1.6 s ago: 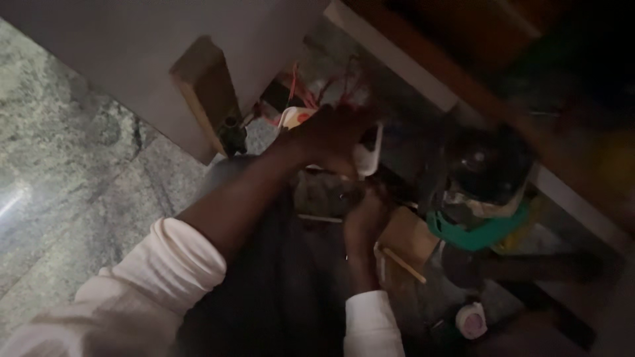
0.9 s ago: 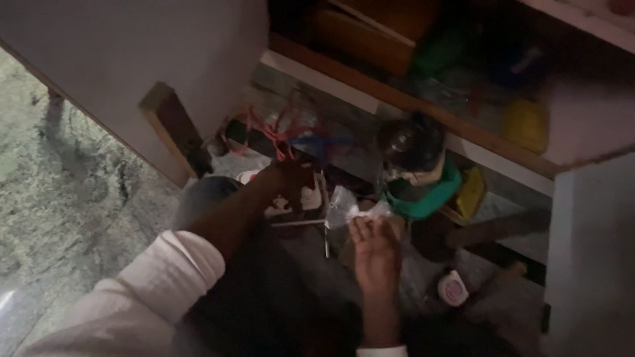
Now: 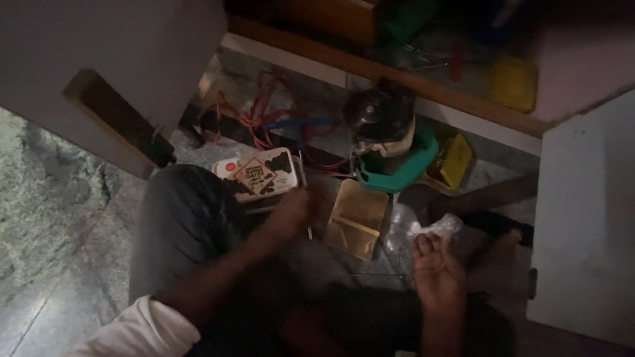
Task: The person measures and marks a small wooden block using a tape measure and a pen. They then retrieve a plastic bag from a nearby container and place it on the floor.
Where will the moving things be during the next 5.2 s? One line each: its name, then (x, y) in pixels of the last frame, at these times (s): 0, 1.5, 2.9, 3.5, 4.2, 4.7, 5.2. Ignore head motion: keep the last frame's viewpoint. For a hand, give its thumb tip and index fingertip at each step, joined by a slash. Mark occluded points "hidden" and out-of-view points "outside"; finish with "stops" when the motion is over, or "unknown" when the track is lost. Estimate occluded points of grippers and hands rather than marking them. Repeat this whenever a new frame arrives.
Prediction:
small knotted clear plastic bag: (415, 234) (362, 237) (360, 240) (372, 239) (376, 232) (419, 233) (364, 247)
left hand: (314, 209)/(317, 206) (359, 232)/(366, 220) (357, 240)/(363, 224) (354, 232)/(355, 235) (355, 222)/(361, 229) (316, 165)/(321, 166) (350, 229)/(360, 218)
right hand: (446, 241)/(437, 235) (376, 233)/(369, 232) (370, 237)/(361, 236) (391, 230)/(381, 225) (402, 225)/(395, 222) (436, 234)/(427, 232) (369, 241)/(366, 238)

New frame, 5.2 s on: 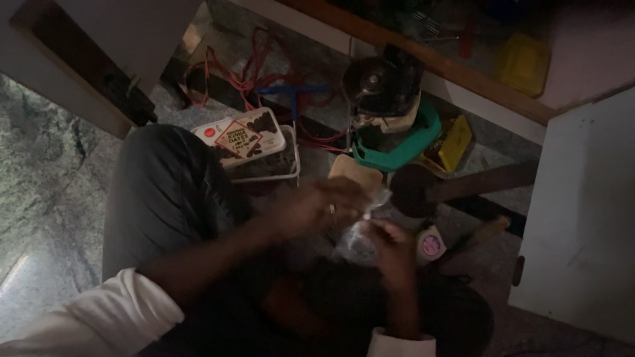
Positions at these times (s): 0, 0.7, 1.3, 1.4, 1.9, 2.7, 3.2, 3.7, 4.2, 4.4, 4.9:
white printed dates box lid: (239, 138) (239, 138) (228, 143) (226, 130) (212, 56) (210, 53) (236, 108) (251, 143) (259, 157) (267, 160) (264, 164)
small knotted clear plastic bag: (362, 233) (357, 233) (354, 214) (352, 211) (316, 167) (242, 155) hidden hidden hidden hidden hidden
left hand: (350, 215)/(360, 203) (353, 221)/(365, 199) (254, 158)/(270, 113) (259, 156)/(273, 94) (257, 74)/(214, 9) (268, 80)/(233, 10) (270, 142)/(281, 77) (270, 173)/(300, 132) (278, 180)/(299, 145) (286, 180)/(305, 150) (285, 177)/(299, 157)
right hand: (366, 226)/(363, 222) (371, 222)/(367, 221) (365, 218)/(363, 204) (367, 220)/(364, 206) (314, 176)/(324, 166) (239, 176)/(235, 168) (256, 160)/(256, 151) (327, 246)/(327, 234) (394, 240)/(397, 239) (394, 235)/(396, 235) (398, 235)/(400, 238)

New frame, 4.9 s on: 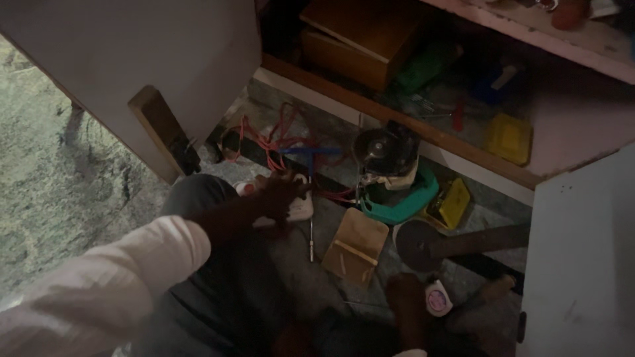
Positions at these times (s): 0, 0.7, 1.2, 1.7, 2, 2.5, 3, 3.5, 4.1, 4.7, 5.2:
white printed dates box lid: (275, 199) (274, 194) (274, 194) (274, 194) (279, 196) (258, 198) (244, 191) (265, 186) (276, 196) (279, 193) (269, 188)
left hand: (290, 217)/(304, 200) (322, 236)/(332, 233) (339, 278)/(336, 273) (313, 195)/(317, 192) (315, 193)/(334, 189) (296, 191)/(301, 177) (252, 197)/(255, 176) (276, 159)/(286, 148) (297, 201)/(298, 184) (314, 220)/(320, 170) (361, 299)/(359, 273)
right hand: (392, 285)/(394, 289) (396, 275)/(399, 280) (400, 279)/(408, 281) (403, 282)/(402, 288) (400, 281)/(401, 281) (396, 280)/(405, 281) (395, 276)/(394, 275) (399, 278)/(399, 276) (398, 277)/(401, 284) (395, 279)/(397, 279) (377, 298)/(376, 293)

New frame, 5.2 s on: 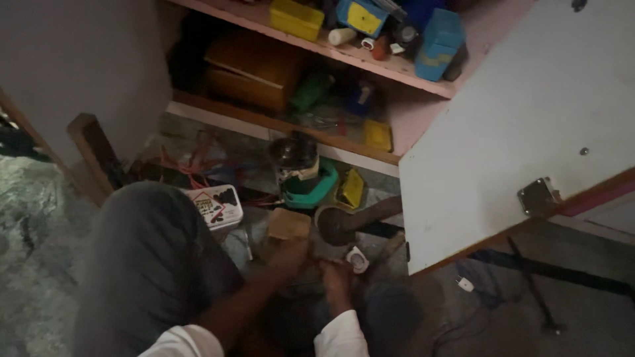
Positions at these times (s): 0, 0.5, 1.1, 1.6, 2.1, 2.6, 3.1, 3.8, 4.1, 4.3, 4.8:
small wooden block with raised strip: (288, 233) (288, 233) (302, 240) (289, 216) stops
wooden-handled chisel: (385, 255) (385, 255) (385, 255) (384, 244) (384, 227) (396, 200) (320, 256) (333, 253) (334, 258) (332, 257) (333, 252)
left hand: (310, 264)/(303, 245) (299, 233)/(292, 230) (256, 186)/(254, 177) (294, 243)/(298, 237) (304, 244)/(307, 244) (305, 225)/(308, 230) (309, 219)/(309, 217) (306, 215)/(308, 215) (306, 217)/(308, 214) (306, 217)/(309, 213) (306, 223)/(310, 217)
right hand: (321, 263)/(320, 260) (318, 250)/(313, 248) (293, 239)/(295, 224) (368, 249)/(374, 247) (370, 235)/(372, 238) (374, 217)/(379, 222) (315, 268)/(311, 272) (320, 268)/(321, 269) (319, 276)/(316, 275) (317, 276)/(316, 276) (317, 266)/(322, 267)

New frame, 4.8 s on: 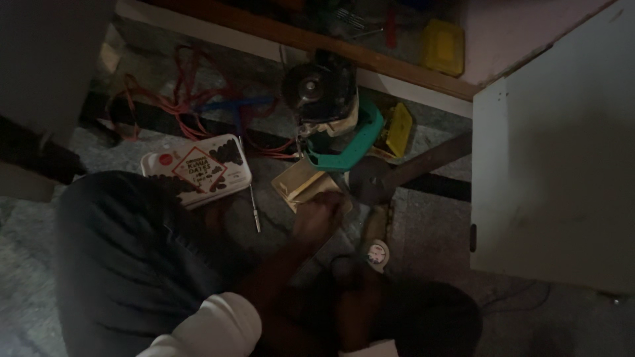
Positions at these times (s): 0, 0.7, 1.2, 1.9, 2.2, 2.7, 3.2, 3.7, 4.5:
wooden-handled chisel: (371, 240) (414, 255) (417, 241) (413, 250) (411, 251) (382, 235) (368, 228) (358, 226) (365, 224)
left hand: (337, 212)/(343, 203) (371, 229)/(371, 222) (345, 198)/(349, 194) (347, 198)/(350, 196) (350, 201)/(350, 197) (350, 196)/(350, 191) (345, 199)/(343, 192) (345, 208)/(343, 182) (347, 201)/(348, 184)
right hand: (353, 273)/(358, 266) (391, 284)/(392, 274) (389, 278)/(390, 272) (384, 278)/(384, 274) (384, 279)/(384, 274) (364, 271)/(371, 263) (346, 274)/(358, 256) (344, 274)/(349, 259) (346, 273)/(350, 260)

